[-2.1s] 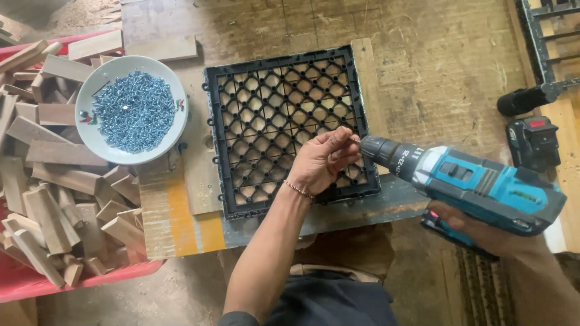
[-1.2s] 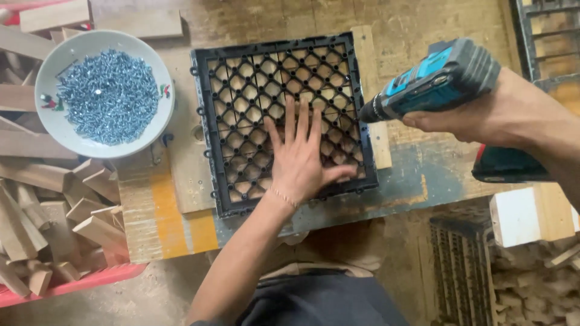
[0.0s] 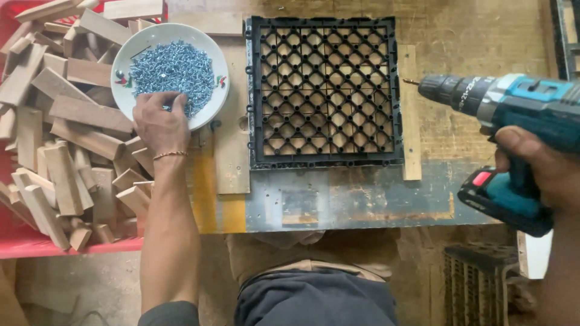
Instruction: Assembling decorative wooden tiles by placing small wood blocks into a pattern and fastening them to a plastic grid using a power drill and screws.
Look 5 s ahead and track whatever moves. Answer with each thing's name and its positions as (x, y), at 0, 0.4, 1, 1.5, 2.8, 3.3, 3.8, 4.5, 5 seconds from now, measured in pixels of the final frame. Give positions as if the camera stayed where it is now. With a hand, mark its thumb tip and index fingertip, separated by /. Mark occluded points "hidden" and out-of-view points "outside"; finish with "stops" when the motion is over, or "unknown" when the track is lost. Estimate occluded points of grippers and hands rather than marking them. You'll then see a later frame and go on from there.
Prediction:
blue cordless drill: (521, 118) (492, 163) (482, 181) (486, 203) (462, 102) (488, 164) (470, 202) (464, 204) (479, 152)
small metal screw: hidden hidden hidden hidden hidden hidden (361, 131) (364, 130) (365, 146)
left hand: (183, 96)/(180, 98) (188, 97)/(181, 96) (323, 108)/(333, 116) (380, 124)/(384, 131) (180, 99)/(154, 91) (271, 94)/(274, 94) (353, 128)/(359, 130) (361, 135)/(362, 130) (324, 138)/(314, 130)
right hand: (502, 134)/(504, 156) (456, 170)/(459, 185) (437, 191)/(443, 200) (456, 216)/(476, 185) (456, 122)/(458, 106) (445, 181)/(458, 148) (427, 206)/(428, 218) (426, 209)/(443, 192) (451, 181)/(447, 150)

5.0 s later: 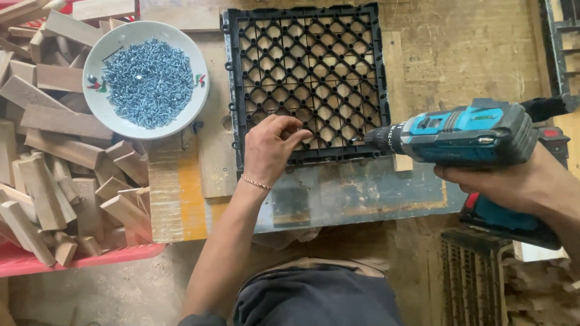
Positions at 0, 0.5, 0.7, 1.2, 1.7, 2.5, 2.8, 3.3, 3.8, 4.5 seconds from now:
blue cordless drill: (467, 140) (420, 125) (412, 123) (475, 151) (460, 182) (417, 133) (401, 119) (437, 136) (431, 155) (460, 155)
small metal screw: hidden hidden hidden hidden (337, 138) (323, 149) (322, 152) hidden hidden hidden
left hand: (310, 135)/(300, 127) (306, 133)/(305, 127) (311, 140)/(307, 131) (318, 136)/(325, 138) (329, 133)/(336, 137) (163, 93)/(156, 97) (172, 105)/(161, 101) (195, 97)/(189, 92) (310, 130)/(308, 123) (301, 137)/(297, 128)
right hand: (440, 171)/(435, 140) (416, 159)/(415, 132) (414, 154)/(411, 133) (442, 177)/(463, 125) (426, 203)/(437, 168) (404, 166)/(407, 125) (397, 156)/(393, 120) (410, 170)/(415, 120) (408, 179)/(415, 157) (438, 168)/(435, 130)

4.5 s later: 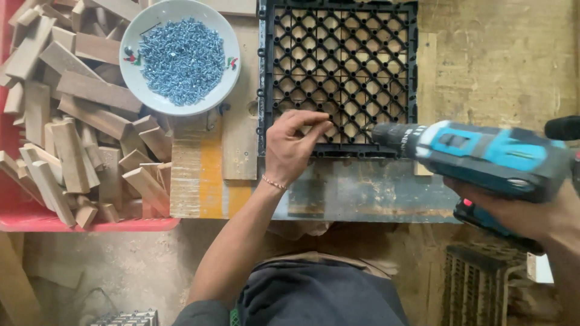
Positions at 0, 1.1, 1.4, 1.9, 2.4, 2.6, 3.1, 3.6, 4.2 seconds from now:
blue cordless drill: (489, 161) (454, 179) (457, 184) (455, 190) (443, 195) (444, 178) (425, 133) (384, 114) (412, 147)
left hand: (329, 125)/(326, 116) (317, 136)/(315, 124) (316, 140)/(321, 127) (316, 130)/(325, 121) (324, 131)/(331, 134) (317, 132)/(329, 130) (252, 125)/(266, 123) (247, 117)/(252, 108) (276, 133)/(276, 132)
right hand: (465, 172)/(465, 133) (415, 202)/(430, 176) (418, 205)/(434, 176) (419, 211)/(444, 162) (421, 220)/(437, 162) (423, 203)/(430, 152) (407, 167)/(398, 128) (389, 145)/(392, 123) (408, 182)/(408, 141)

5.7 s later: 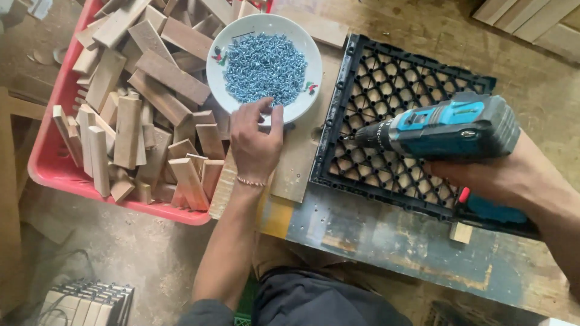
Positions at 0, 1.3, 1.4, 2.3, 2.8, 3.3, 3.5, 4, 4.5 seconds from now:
blue cordless drill: (449, 131) (487, 158) (482, 169) (467, 116) (450, 102) (489, 143) (513, 174) (506, 201) (480, 197)
small metal screw: hidden hidden hidden hidden hidden hidden hidden (367, 138) (353, 138)
left hand: (278, 108)/(275, 103) (334, 123)/(338, 124) (339, 125)/(346, 130) (304, 98)/(307, 102) (327, 118)/(317, 98) (355, 121)/(348, 125) (357, 119)/(349, 121) (357, 139)/(366, 139) (348, 130)/(358, 135)
right hand: (428, 169)/(425, 136) (438, 183)/(462, 138) (435, 191)/(457, 146) (439, 154)/(438, 123) (426, 145)/(425, 86) (449, 168)/(471, 135) (470, 192)/(472, 184) (457, 211)/(459, 213) (427, 208)/(443, 221)

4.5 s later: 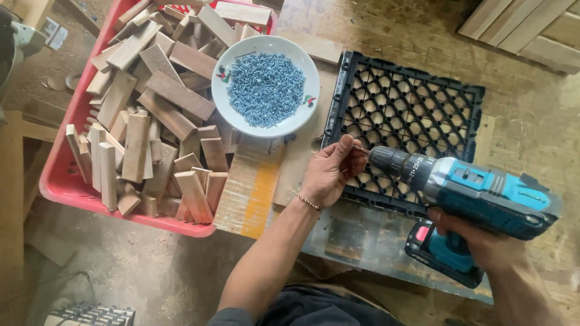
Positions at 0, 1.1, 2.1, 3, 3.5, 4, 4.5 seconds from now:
blue cordless drill: (480, 199) (412, 94) (489, 183) (479, 212) (474, 216) (463, 96) (420, 67)
small metal screw: hidden hidden (355, 133) (366, 142) (366, 145) (354, 105) hidden
left hand: (348, 140)/(358, 144) (285, 107)/(276, 95) (345, 131)/(347, 128) (358, 133)/(366, 143) (361, 141)/(366, 143) (312, 114)/(314, 111) (283, 105)/(273, 99)
right hand: (430, 212)/(446, 225) (402, 137)/(396, 116) (443, 197)/(462, 168) (440, 213)/(459, 187) (444, 227)/(456, 176) (434, 134)/(438, 129) (405, 107)/(413, 102)

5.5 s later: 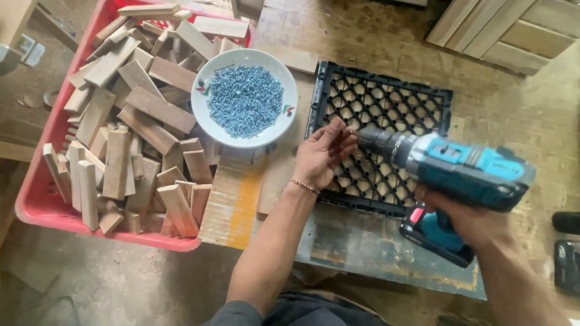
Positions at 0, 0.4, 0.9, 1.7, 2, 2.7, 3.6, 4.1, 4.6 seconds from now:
blue cordless drill: (460, 172) (460, 186) (454, 118) (402, 77) (402, 93) (469, 206) (463, 119) (449, 90) (434, 73)
small metal screw: (347, 129) (357, 131) (358, 117) hidden hidden hidden hidden hidden hidden
small metal screw: hidden hidden hidden hidden hidden (367, 136) (372, 118) (371, 114) hidden
left hand: (338, 122)/(344, 127) (350, 125)/(356, 129) (341, 130)/(327, 117) (258, 111)/(252, 112) (259, 101)/(255, 98) (362, 135)/(358, 131) (360, 143)/(358, 137) (353, 141)/(350, 136) (345, 134)/(343, 130)
right hand: (419, 192)/(436, 170) (419, 196)/(426, 205) (429, 148)/(430, 119) (401, 118)/(404, 107) (400, 130)/(396, 98) (427, 213)/(437, 226) (440, 148)/(447, 145) (434, 127)/(443, 129) (429, 115)/(439, 107)

